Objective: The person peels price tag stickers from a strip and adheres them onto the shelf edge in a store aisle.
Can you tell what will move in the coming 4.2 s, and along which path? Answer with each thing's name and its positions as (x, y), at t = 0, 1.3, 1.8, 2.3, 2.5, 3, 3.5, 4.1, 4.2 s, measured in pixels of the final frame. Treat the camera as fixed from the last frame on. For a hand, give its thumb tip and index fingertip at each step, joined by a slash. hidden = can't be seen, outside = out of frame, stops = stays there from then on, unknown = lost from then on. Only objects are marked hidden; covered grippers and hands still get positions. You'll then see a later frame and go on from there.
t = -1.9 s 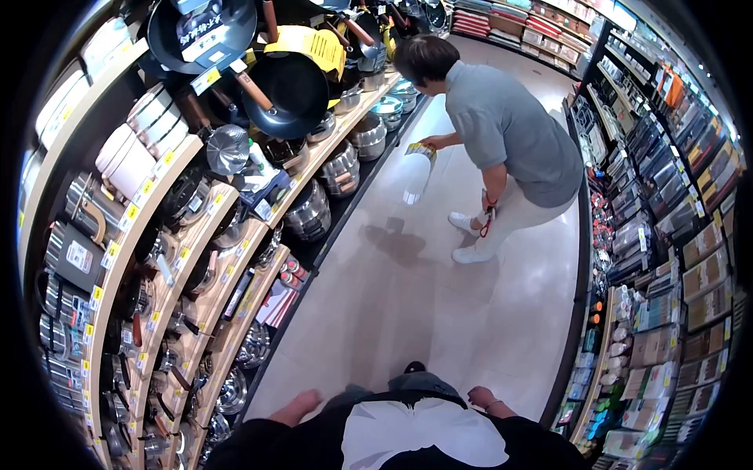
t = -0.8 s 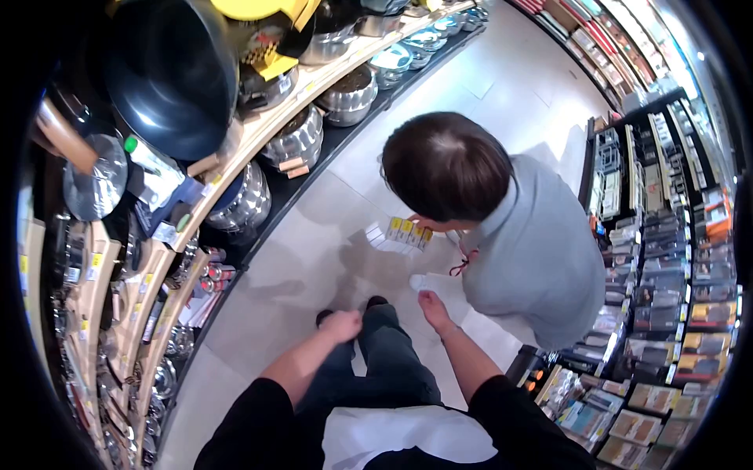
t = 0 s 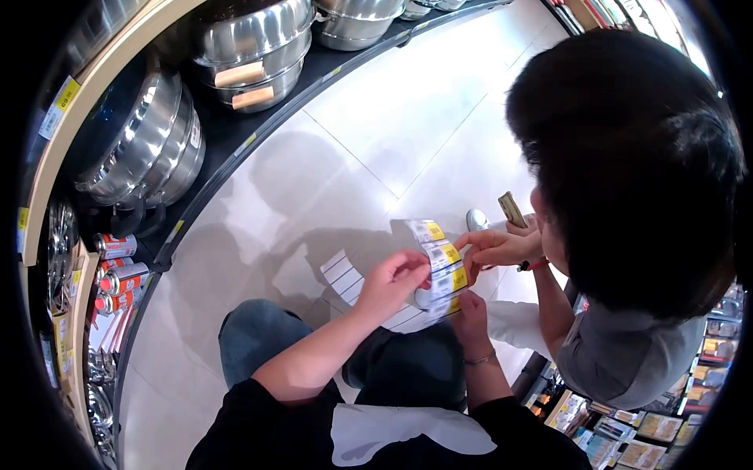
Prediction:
strip of yellow and white price tags: (438, 280) (324, 217) (334, 254) (318, 239) (306, 240) (312, 242) (310, 247) (313, 236) (311, 236)
left hand: (423, 266)/(425, 254) (318, 220)/(321, 214) (323, 238)/(322, 233) (319, 228)/(311, 223) (309, 233)/(301, 232) (302, 233)/(294, 232) (294, 229)/(290, 226) (288, 230)/(272, 214) (288, 228)/(272, 214)
right hand: (462, 288)/(450, 284) (363, 197)/(368, 178) (342, 226)/(337, 213) (341, 226)/(341, 223) (330, 228)/(328, 225) (321, 230)/(320, 229) (315, 234)/(316, 233) (312, 228)/(312, 200) (310, 232)/(306, 211)

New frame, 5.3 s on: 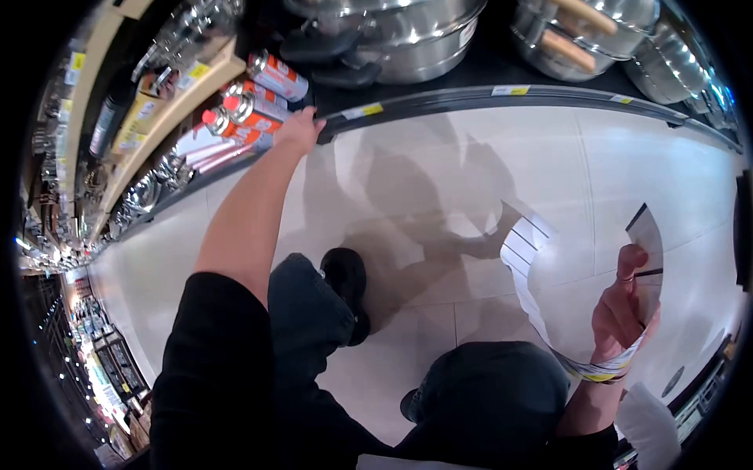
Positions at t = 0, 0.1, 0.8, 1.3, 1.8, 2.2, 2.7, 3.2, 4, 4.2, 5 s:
strip of yellow and white price tags: (562, 358) (543, 328) (494, 286) (488, 288) (432, 210) (570, 323) (627, 345) (655, 428) (605, 463) (604, 429) (527, 411)
left hand: (323, 117)/(315, 106) (331, 111)/(325, 101) (333, 106)/(335, 106) (329, 111)/(337, 103) (379, 161)/(400, 171) (501, 327)/(521, 288) (556, 396)/(577, 313) outside/(649, 447) (598, 469)/(600, 364) (552, 442)/(551, 372) (478, 405)/(508, 345)
right hand: (659, 300)/(639, 232) (633, 281)/(613, 221) (584, 253)/(579, 207) (530, 207)/(546, 174) (437, 238)/(470, 133) (541, 381)/(688, 168) unknown

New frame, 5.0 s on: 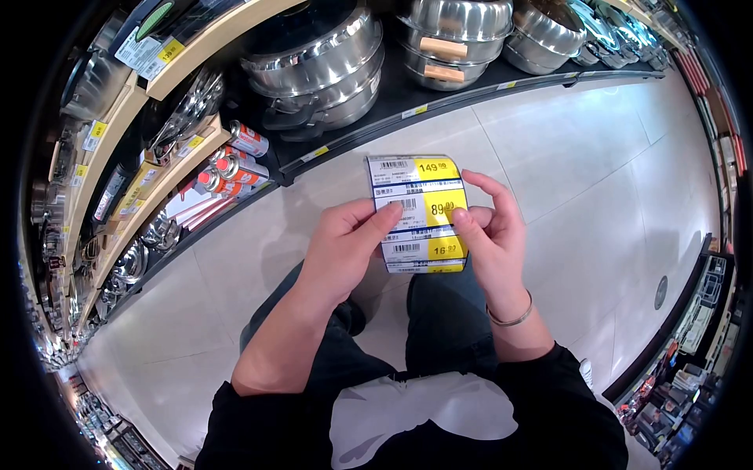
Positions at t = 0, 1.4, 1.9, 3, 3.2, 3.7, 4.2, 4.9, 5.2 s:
strip of yellow and white price tags: (420, 217) (450, 182) (468, 189) (494, 197) (502, 193) (487, 221) (488, 205) (366, 210) (378, 241)
left hand: (396, 204)/(407, 204) (408, 219)/(405, 177) (409, 234)/(410, 190) (420, 222)/(420, 203) (424, 224)/(424, 206) (427, 223)/(428, 204) (426, 219)/(426, 198) (308, 121)/(296, 101) (320, 128)/(311, 116)
right hand: (453, 211)/(464, 174) (461, 200)/(495, 135) (475, 188)/(518, 117) (546, 190)/(625, 151) (553, 182)/(624, 140) (529, 222)/(553, 212) (541, 189)/(589, 143) (415, 298)/(398, 270) (406, 331)/(384, 279)

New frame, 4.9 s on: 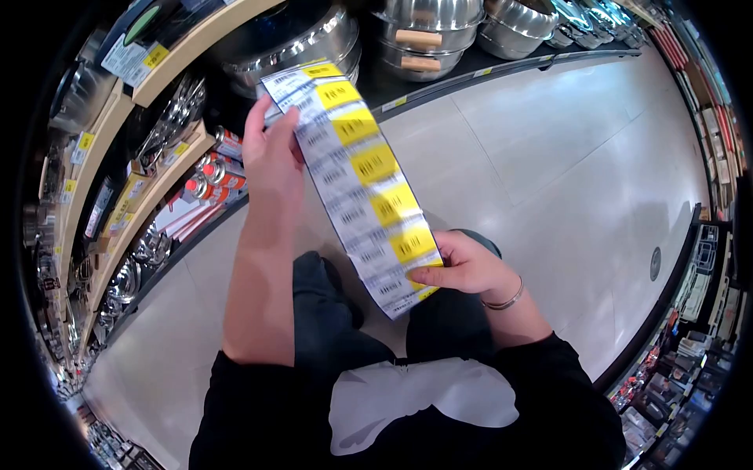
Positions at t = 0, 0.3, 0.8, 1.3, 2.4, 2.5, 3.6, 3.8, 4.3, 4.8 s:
strip of yellow and white price tags: (359, 188) (372, 222) (397, 131) (427, 120) (434, 164) (434, 163) (523, 188) (566, 190) (545, 181) (498, 178)
left hand: (297, 107)/(283, 91) (306, 120)/(295, 110) (341, 80)/(330, 46) (392, 105)/(381, 65) (404, 125)/(413, 122) (406, 127)/(415, 123) (497, 188)/(498, 187) (548, 205)/(544, 198) (539, 160)/(535, 156) (463, 147)/(469, 152)
right hand: (414, 272)/(395, 246) (410, 303)/(383, 254) (445, 187)/(420, 157) (442, 114)/(433, 99) (458, 149)/(447, 126) (459, 139)/(446, 122) (533, 161)/(530, 139) (579, 169)/(574, 147) (555, 192)/(540, 170) (507, 166)/(497, 150)

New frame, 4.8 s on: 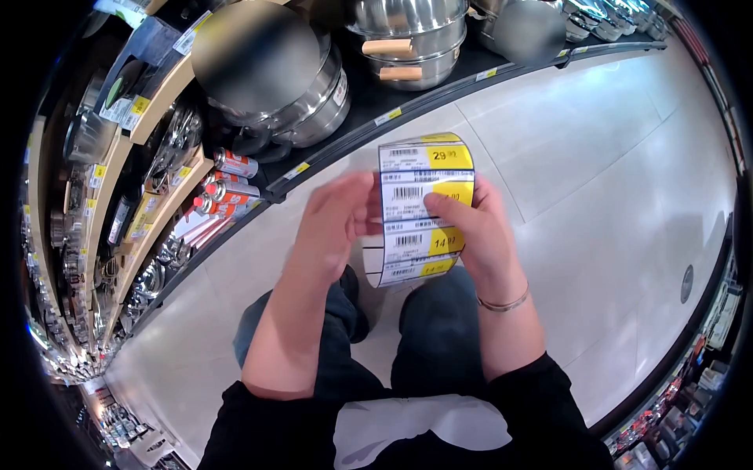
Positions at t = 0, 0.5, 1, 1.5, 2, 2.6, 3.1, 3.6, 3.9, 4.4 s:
strip of yellow and white price tags: (421, 211) (451, 190) (438, 188) (464, 208) (490, 220) (433, 209) (448, 208) (452, 204) (446, 189) (468, 212)
left hand: (366, 179)/(387, 181) (426, 198)/(433, 200) (416, 174)/(425, 174) (422, 175)/(436, 180) (458, 224)/(464, 223) (404, 171)/(415, 170) (404, 173)/(425, 184) (420, 215)/(435, 215) (423, 199)/(434, 200) (303, 193)/(301, 192)
right hand: (430, 196)/(424, 174) (462, 156)/(460, 141) (461, 190)/(454, 165) (467, 199)/(463, 171) (505, 188)/(504, 166) (440, 226)/(439, 175) (455, 194)/(460, 156) (461, 178)/(468, 145) (459, 186)/(465, 156) (480, 251)/(485, 237)

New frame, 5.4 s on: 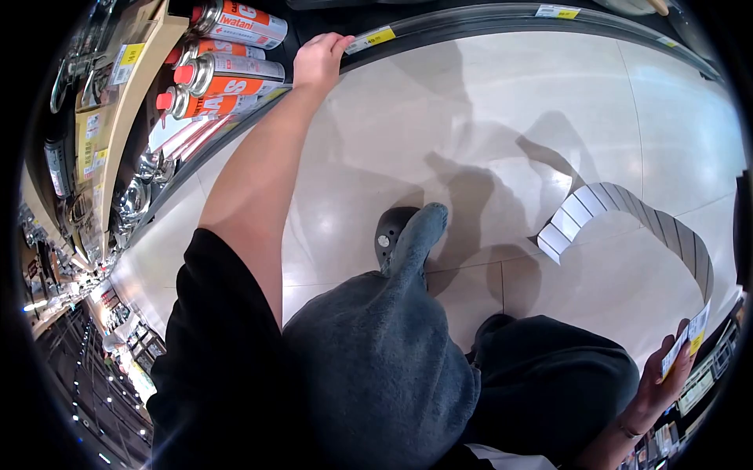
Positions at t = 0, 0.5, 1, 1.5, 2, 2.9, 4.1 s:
strip of yellow and white price tags: (659, 220) (652, 201) (653, 198) (648, 196) (654, 199) (693, 248) (700, 307)
left hand: (348, 36)/(341, 37) (336, 41)/(333, 43) (341, 46)/(334, 42) (343, 49)/(334, 41) (346, 48)/(334, 42) (374, 59)/(364, 44) unknown
right hand: (687, 342)/(688, 320) (692, 333)/(694, 302) (699, 319)/(693, 301) (692, 322)/(686, 299) (690, 329)/(694, 304) (683, 351)/(685, 316) (676, 396)/(682, 366)

